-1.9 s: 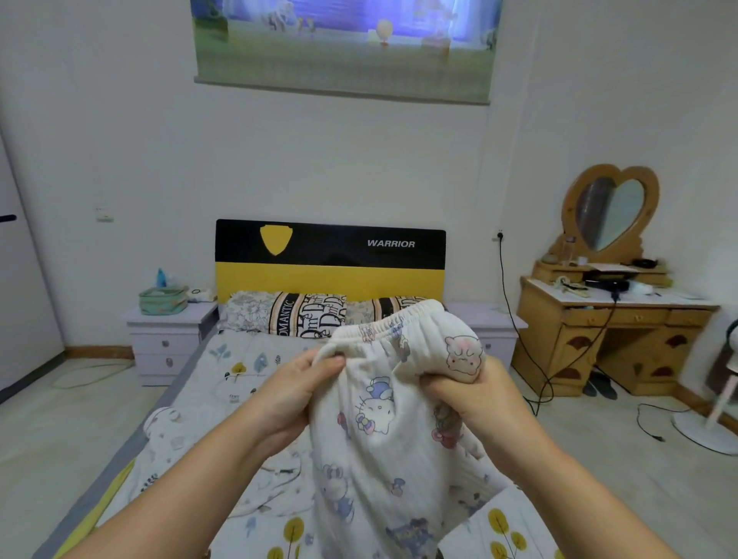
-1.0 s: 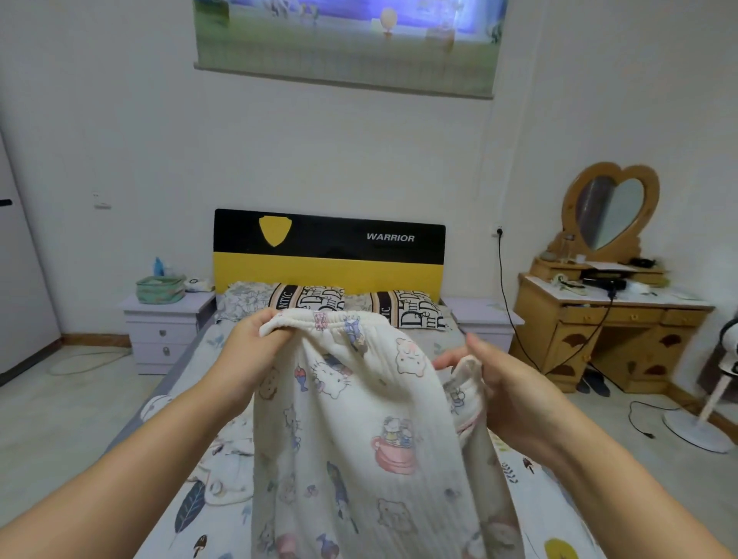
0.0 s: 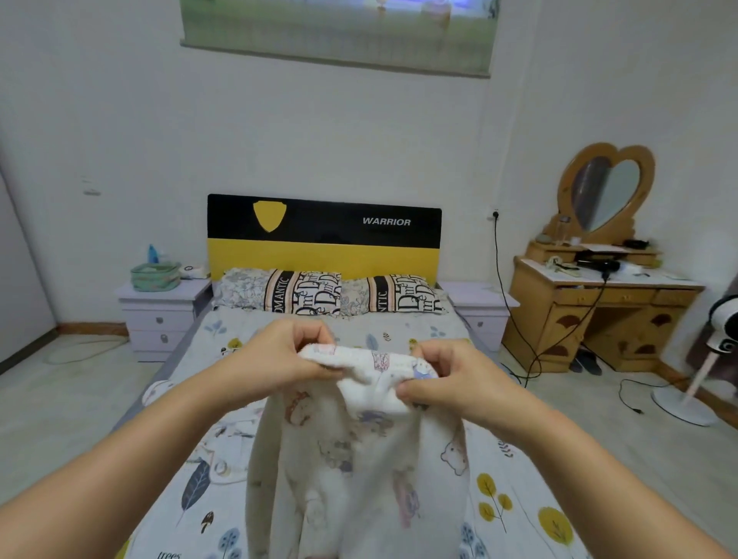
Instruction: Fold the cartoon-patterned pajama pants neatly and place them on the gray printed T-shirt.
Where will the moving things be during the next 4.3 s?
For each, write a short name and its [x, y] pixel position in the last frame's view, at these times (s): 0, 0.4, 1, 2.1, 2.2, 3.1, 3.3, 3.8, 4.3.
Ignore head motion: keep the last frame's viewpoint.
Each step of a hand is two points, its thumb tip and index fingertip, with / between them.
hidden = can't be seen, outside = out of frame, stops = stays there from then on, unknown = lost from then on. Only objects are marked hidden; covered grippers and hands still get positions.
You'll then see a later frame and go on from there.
cartoon-patterned pajama pants: [357, 473] [407, 482] [393, 469] [519, 555] [524, 558] outside outside outside outside
left hand: [349, 375]/[337, 367] [311, 387]/[294, 395] [339, 318]/[342, 307] [488, 437]/[477, 431] [500, 441]/[491, 440] [485, 471]/[481, 455] [505, 512]/[497, 482] [473, 538]/[471, 539] outside
right hand: [392, 389]/[405, 389] [487, 335]/[522, 360] [523, 417]/[538, 413] [620, 528]/[626, 520] [621, 527]/[629, 519] outside [558, 558]/[569, 539] outside/[521, 542] outside/[378, 552]

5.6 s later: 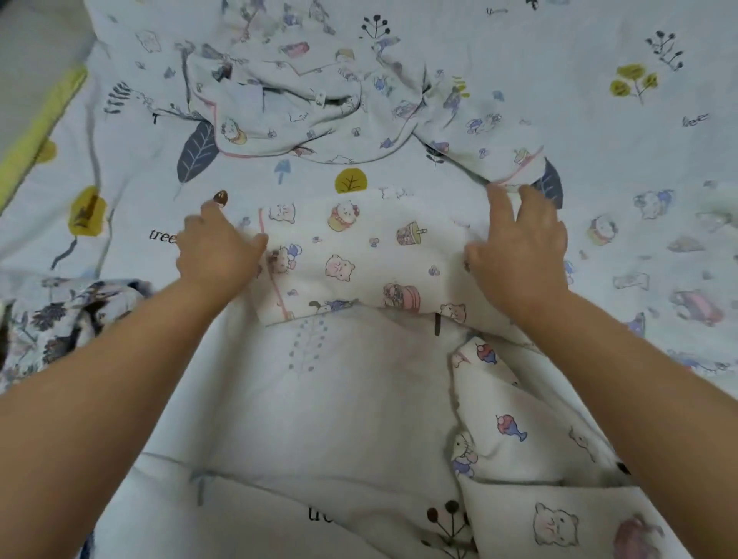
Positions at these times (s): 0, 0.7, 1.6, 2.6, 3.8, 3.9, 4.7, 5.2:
cartoon-patterned pajama pants: [577, 369] [589, 373] [678, 402] [608, 374] [530, 364] [545, 355] [657, 319] [539, 288]
left hand: [263, 235]/[215, 213] [256, 284]/[234, 250] [333, 534]/[325, 446] [227, 427]/[225, 433] [603, 460]/[588, 429] [629, 455]/[621, 453] [667, 323]/[616, 327] [481, 221]/[459, 226]
right hand: [476, 241]/[496, 182] [463, 365]/[496, 325] [551, 436]/[543, 390] [597, 410]/[580, 397] [737, 469]/[737, 389] outside outside outside

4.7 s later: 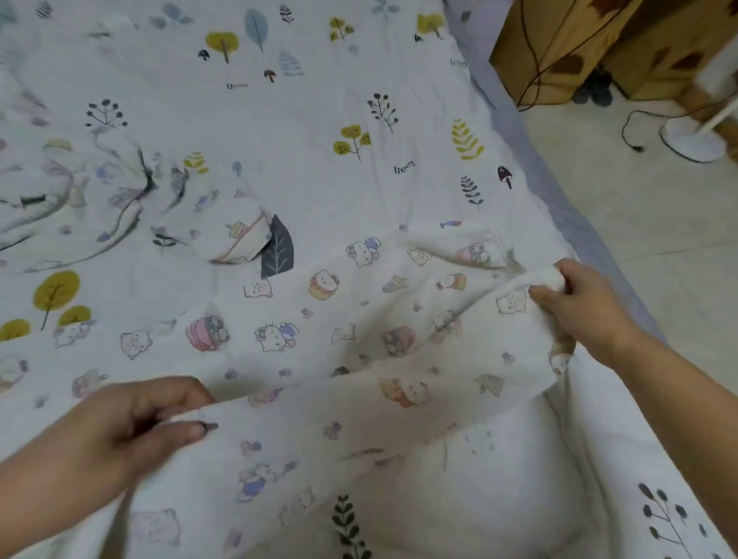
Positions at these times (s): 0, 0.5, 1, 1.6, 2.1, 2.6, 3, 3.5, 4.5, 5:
cartoon-patterned pajama pants: [288, 398] [262, 361] [283, 365] [347, 354] [340, 365] [281, 377] [279, 367] [262, 363] [157, 421] [286, 393]
left hand: [201, 438]/[209, 434] [205, 302]/[180, 313] [326, 319]/[306, 283] [358, 343]/[334, 315] [258, 460]/[222, 424] [1, 490]/[12, 487] outside outside outside [171, 419]/[188, 391]
right hand: [529, 287]/[539, 289] [479, 253]/[500, 253] [473, 253]/[500, 280] [446, 305]/[475, 257] [362, 362]/[361, 311] [216, 320]/[205, 333] [207, 305]/[220, 268] [203, 302]/[216, 275] [97, 445]/[148, 384] [205, 394]/[242, 379]

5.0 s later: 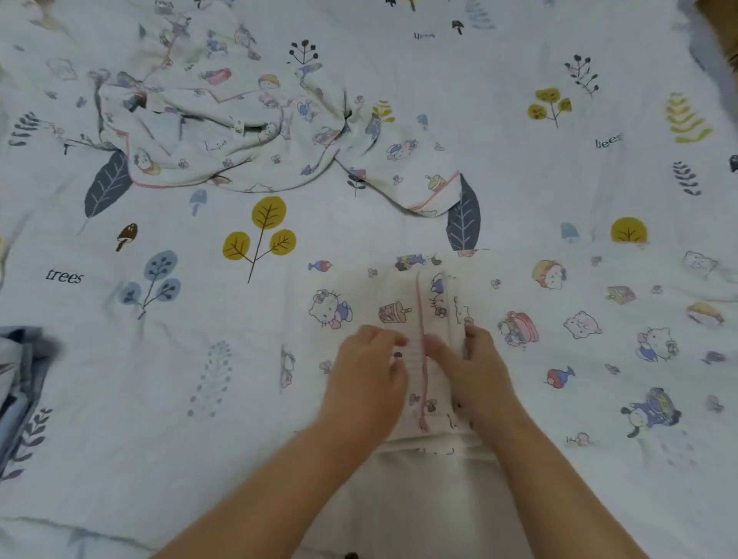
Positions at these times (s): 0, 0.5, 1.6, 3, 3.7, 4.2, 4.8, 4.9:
cartoon-patterned pajama pants: [507, 352] [510, 358] [487, 346] [407, 350] [412, 347] [381, 352] outside outside
left hand: [396, 349]/[404, 327] [398, 343]/[375, 304] [489, 373]/[465, 317] [380, 330]/[366, 287] [343, 338]/[318, 327] [242, 350]/[204, 332] unknown
right hand: [424, 333]/[441, 329] [452, 334]/[482, 295] outside [457, 345]/[497, 302] [492, 354]/[517, 347] [461, 337]/[487, 328] unknown

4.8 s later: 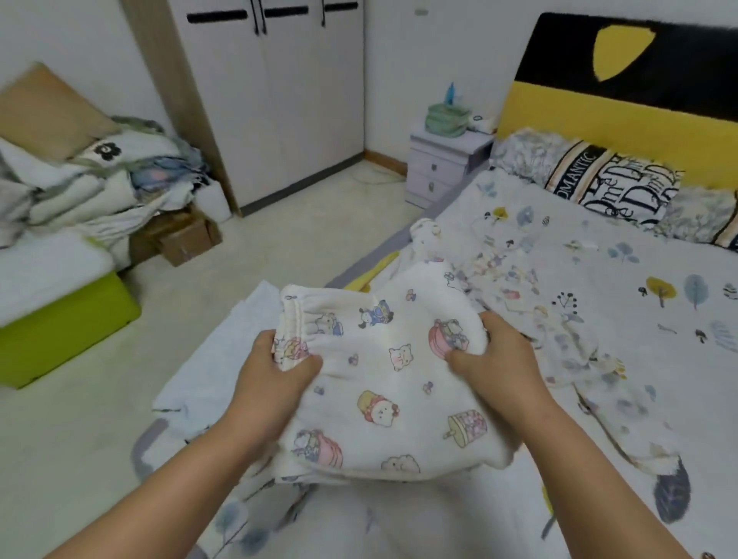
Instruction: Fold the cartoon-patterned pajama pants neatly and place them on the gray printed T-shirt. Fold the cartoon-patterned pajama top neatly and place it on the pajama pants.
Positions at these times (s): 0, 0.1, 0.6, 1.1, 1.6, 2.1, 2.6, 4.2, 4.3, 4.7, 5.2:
cartoon-patterned pajama pants: [386, 380] [350, 362] [257, 355] [252, 380] [254, 377] [313, 316] stops
cartoon-patterned pajama top: [519, 302] [519, 302] [519, 302] [519, 302] [519, 302] [519, 302] [519, 302] [519, 363] [544, 364] [603, 329] [682, 308]
left hand: [318, 350]/[303, 334] [269, 336]/[250, 323] [187, 367]/[156, 377] [220, 373]/[194, 351] [225, 363]/[199, 331] [335, 326]/[337, 307] [463, 348]/[462, 335] unknown
right hand: [448, 349]/[457, 330] [400, 318]/[406, 299] [278, 287]/[278, 270] [240, 318]/[249, 283] [238, 318]/[251, 289] [371, 334]/[367, 325] [538, 389]/[531, 381] [597, 399]/[587, 395] [640, 384]/[639, 387] outside unknown

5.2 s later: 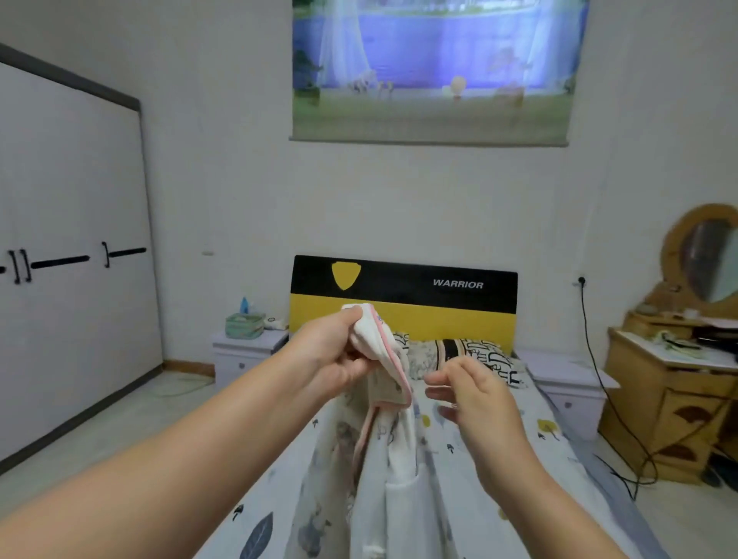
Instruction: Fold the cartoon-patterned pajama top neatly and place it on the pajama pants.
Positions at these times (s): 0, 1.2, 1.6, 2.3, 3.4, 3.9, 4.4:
cartoon-patterned pajama top: [371, 461] [420, 497] [370, 524] outside outside outside outside
left hand: [365, 312]/[373, 320] [381, 345]/[401, 356] [401, 364]/[381, 361] [322, 483]/[329, 465] outside [358, 534]/[345, 530] outside
right hand: [445, 367]/[430, 384] [473, 438]/[513, 391] [510, 484]/[505, 491] [523, 444]/[556, 467] outside [471, 551]/[479, 551] outside

